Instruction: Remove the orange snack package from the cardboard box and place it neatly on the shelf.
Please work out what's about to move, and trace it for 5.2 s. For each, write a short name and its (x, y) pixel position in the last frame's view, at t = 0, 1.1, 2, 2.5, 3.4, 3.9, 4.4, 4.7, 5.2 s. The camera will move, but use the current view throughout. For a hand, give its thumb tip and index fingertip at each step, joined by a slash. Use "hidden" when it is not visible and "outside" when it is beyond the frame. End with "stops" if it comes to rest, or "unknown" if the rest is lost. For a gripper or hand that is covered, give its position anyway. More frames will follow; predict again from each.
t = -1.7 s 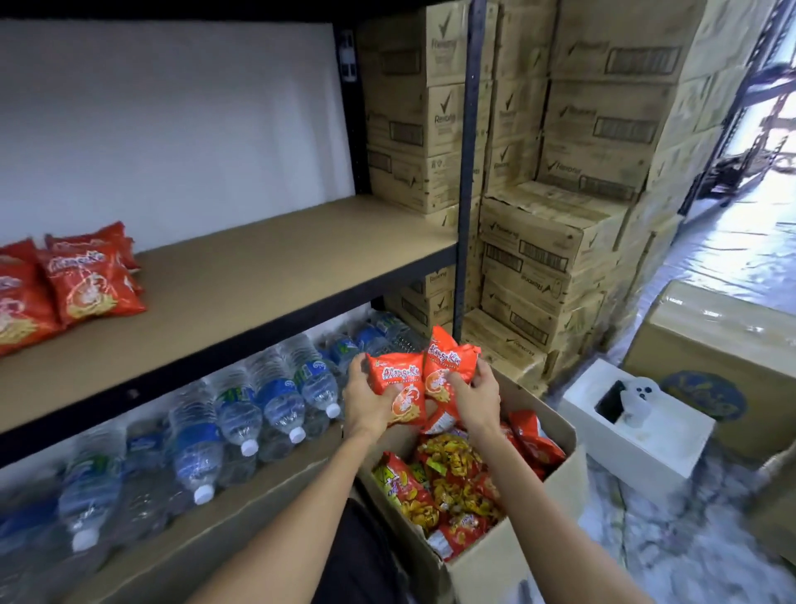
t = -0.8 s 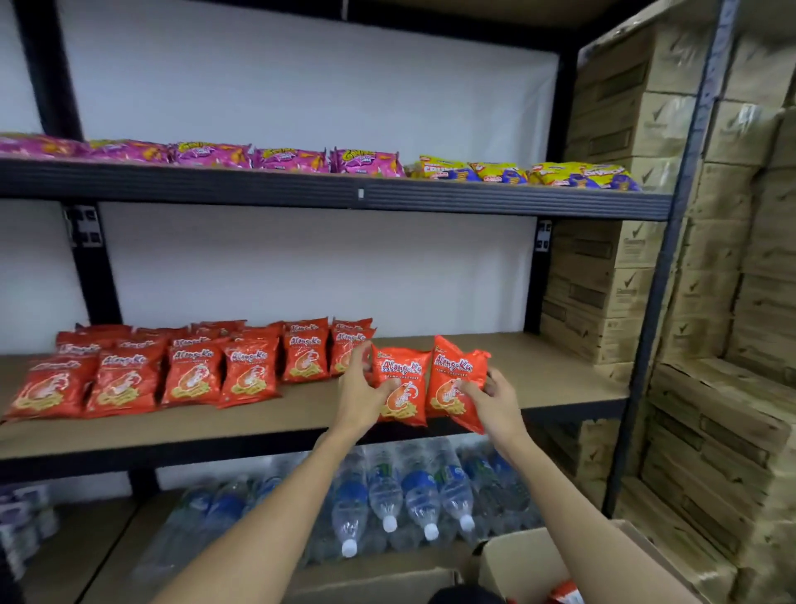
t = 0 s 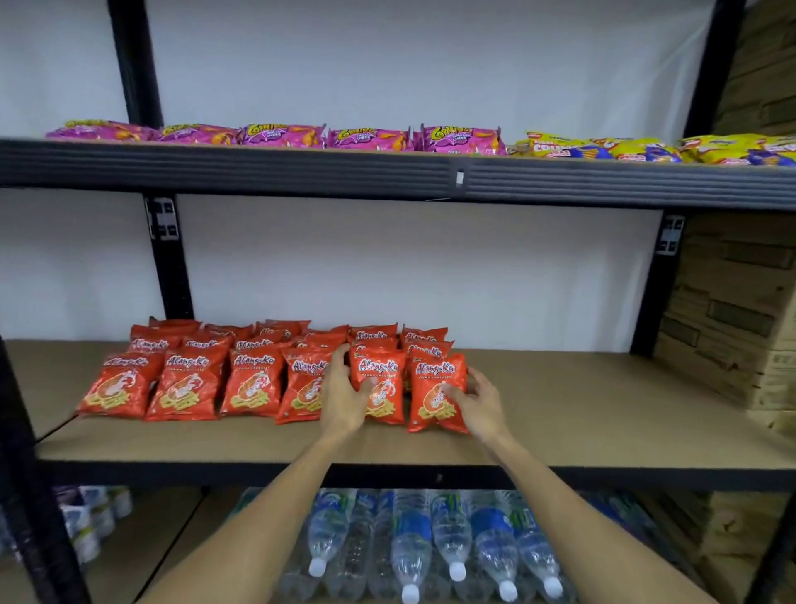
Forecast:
left hand: (376, 379)/(347, 344) (358, 384)/(354, 354) (373, 398)/(361, 362) (376, 397)/(361, 363) (566, 424)/(548, 402) outside outside outside outside
right hand: (443, 385)/(455, 369) (441, 380)/(461, 365) (435, 383)/(460, 366) (419, 396)/(455, 363) (595, 430)/(609, 416) outside outside outside outside

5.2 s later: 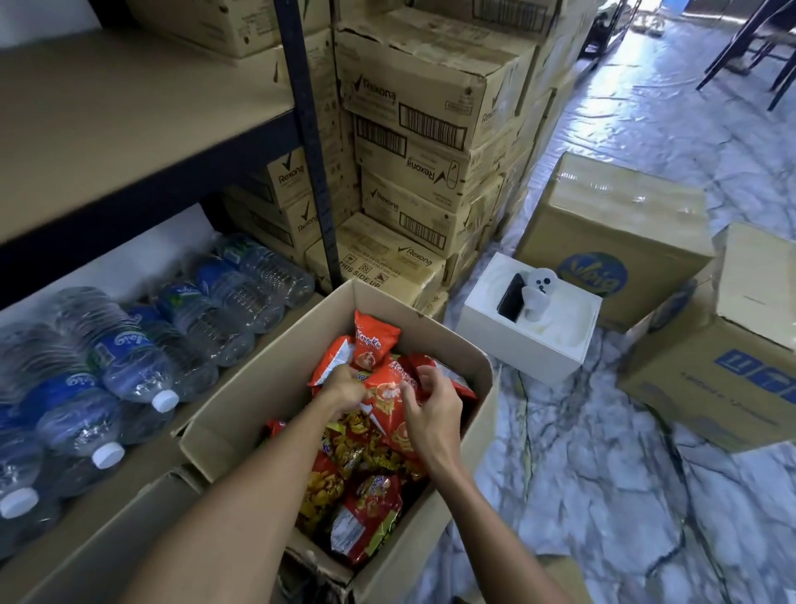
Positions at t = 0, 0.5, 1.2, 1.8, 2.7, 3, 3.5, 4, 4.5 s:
orange snack package: (386, 392) (361, 407) (344, 398) (276, 345) outside hidden hidden hidden hidden
orange snack package: (445, 376) (415, 369) (419, 364) (354, 336) outside hidden hidden hidden hidden
left hand: (364, 398)/(358, 380) (337, 397)/(339, 395) (340, 398)/(321, 384) (273, 362)/(245, 328) outside unknown
right hand: (404, 381)/(414, 369) (402, 375)/(432, 355) (422, 368)/(430, 371) (320, 342)/(375, 309) outside unknown

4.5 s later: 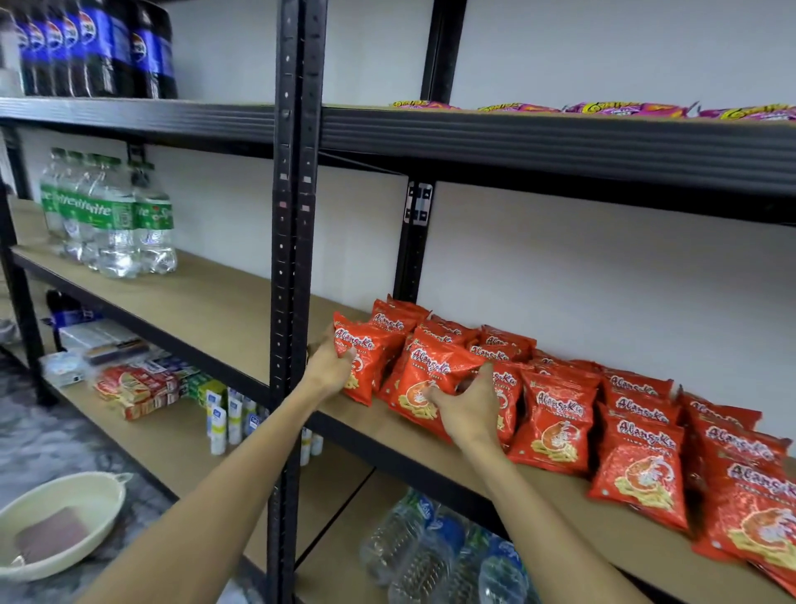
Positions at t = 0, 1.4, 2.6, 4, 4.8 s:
orange snack package: (361, 356) (362, 358) (360, 377) stops
orange snack package: (430, 381) (414, 381) (423, 399) stops
left hand: (356, 346)/(344, 326) (359, 353)/(344, 328) (564, 408)/(547, 409) outside outside
right hand: (423, 387)/(466, 363) (390, 407)/(394, 376) (599, 462)/(603, 433) unknown

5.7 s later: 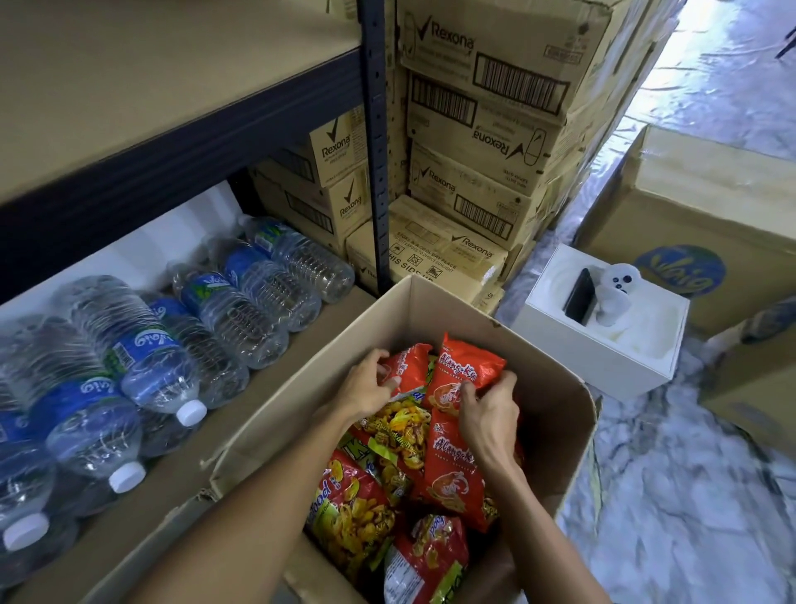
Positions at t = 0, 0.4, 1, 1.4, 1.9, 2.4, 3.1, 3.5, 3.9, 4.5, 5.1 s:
orange snack package: (407, 371) (412, 385) (390, 389) (349, 361) hidden hidden hidden hidden hidden hidden hidden
orange snack package: (463, 374) (461, 374) (457, 353) (466, 326) (151, 275) hidden hidden hidden hidden hidden hidden
left hand: (399, 377)/(391, 356) (412, 392)/(397, 374) (406, 380)/(374, 368) (366, 322)/(314, 301) unknown
right hand: (470, 378)/(486, 379) (447, 373)/(478, 372) (450, 369)/(470, 360) (450, 336)/(482, 311) (79, 292)/(253, 197) unknown

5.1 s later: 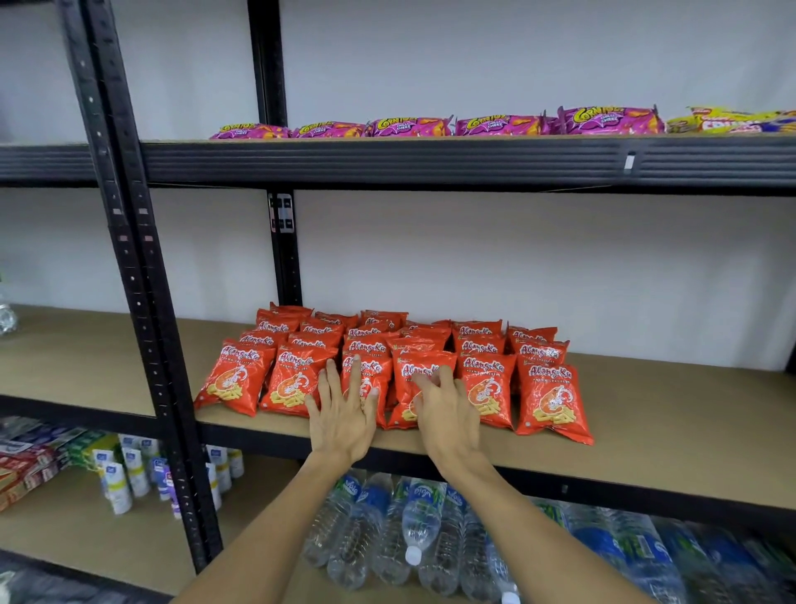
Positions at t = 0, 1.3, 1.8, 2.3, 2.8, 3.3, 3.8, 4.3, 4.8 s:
orange snack package: outside outside outside outside outside outside outside outside (747, 475)
left hand: (372, 386)/(351, 352) (607, 413)/(587, 418) outside outside outside outside outside outside (686, 445)/(674, 399)
right hand: (420, 401)/(418, 375) (673, 444)/(664, 451) outside outside outside outside outside outside (705, 494)/(775, 431)

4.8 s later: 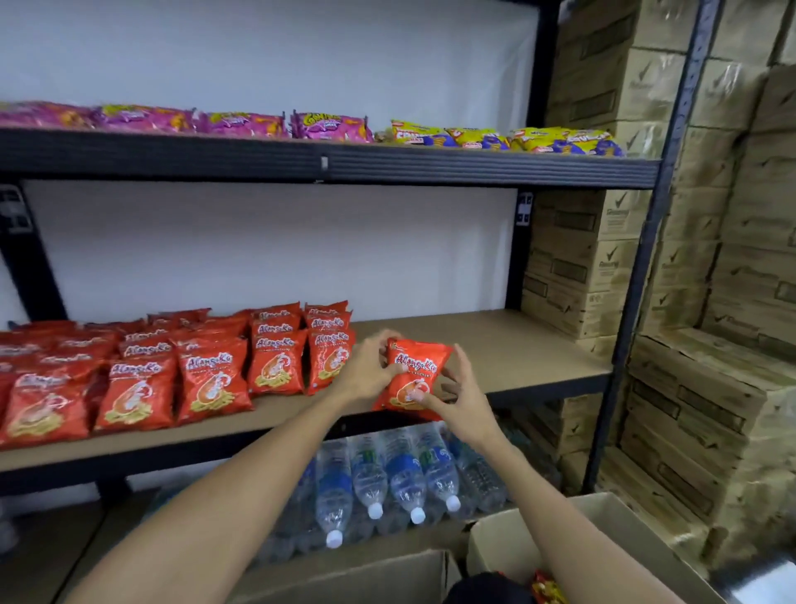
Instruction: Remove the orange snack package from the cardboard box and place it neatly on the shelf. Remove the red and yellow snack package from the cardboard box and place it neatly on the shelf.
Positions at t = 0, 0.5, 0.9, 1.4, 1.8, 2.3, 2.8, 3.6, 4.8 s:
orange snack package: (412, 375) (299, 364) (295, 367) (285, 370) (286, 373) (280, 370) (280, 370) hidden hidden
left hand: (406, 368)/(401, 338) (291, 358)/(289, 331) (293, 369)/(286, 332) (291, 380)/(272, 331) (295, 378)/(291, 340) (303, 380)/(289, 340) (340, 360)/(335, 332) (558, 465)/(551, 459) outside/(514, 587)
right hand: (411, 397)/(454, 345) (343, 405)/(366, 358) (348, 403)/(365, 374) (350, 404)/(368, 378) (351, 404)/(369, 377) (350, 404)/(368, 378) (366, 390)/(383, 366) (580, 497)/(588, 481) (589, 593)/outside

